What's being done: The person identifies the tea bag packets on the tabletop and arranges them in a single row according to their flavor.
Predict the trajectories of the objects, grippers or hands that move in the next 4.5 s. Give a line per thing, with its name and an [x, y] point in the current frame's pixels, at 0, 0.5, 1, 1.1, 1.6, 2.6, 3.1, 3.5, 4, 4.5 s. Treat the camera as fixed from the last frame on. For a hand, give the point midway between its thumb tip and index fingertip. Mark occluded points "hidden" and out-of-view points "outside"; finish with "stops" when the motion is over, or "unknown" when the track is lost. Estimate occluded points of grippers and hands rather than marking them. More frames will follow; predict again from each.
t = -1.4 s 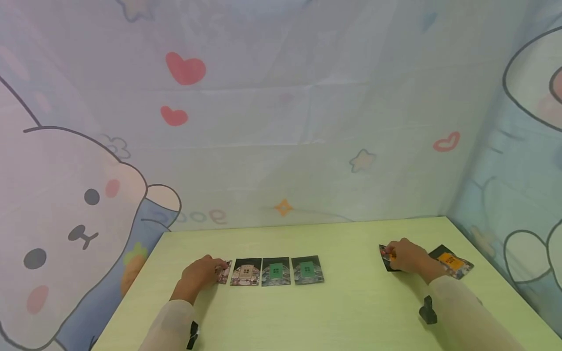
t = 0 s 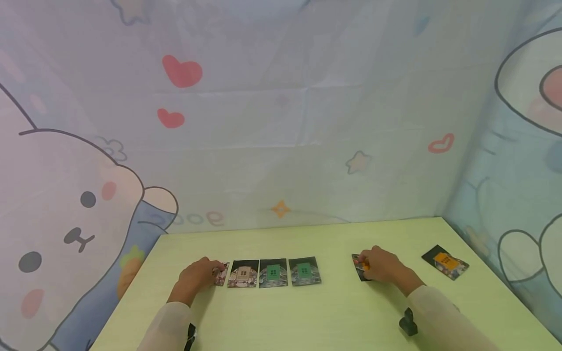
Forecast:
orange-labeled tea packet with floral top: [368, 267] [356, 268] [341, 269] [340, 269] stops
right hand: [356, 263] [344, 265] [330, 264] [329, 265] [324, 264] [369, 247] [414, 253] [427, 256] unknown

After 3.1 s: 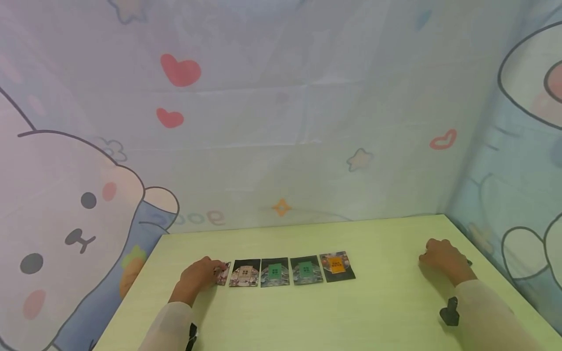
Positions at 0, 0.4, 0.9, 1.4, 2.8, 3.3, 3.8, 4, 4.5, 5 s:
orange-labeled tea packet with black top: [448, 260] [448, 260] [449, 260] [449, 260] [432, 262] [413, 262] [398, 262] [393, 262] [379, 263] hidden
right hand: [417, 251] [430, 254] unknown

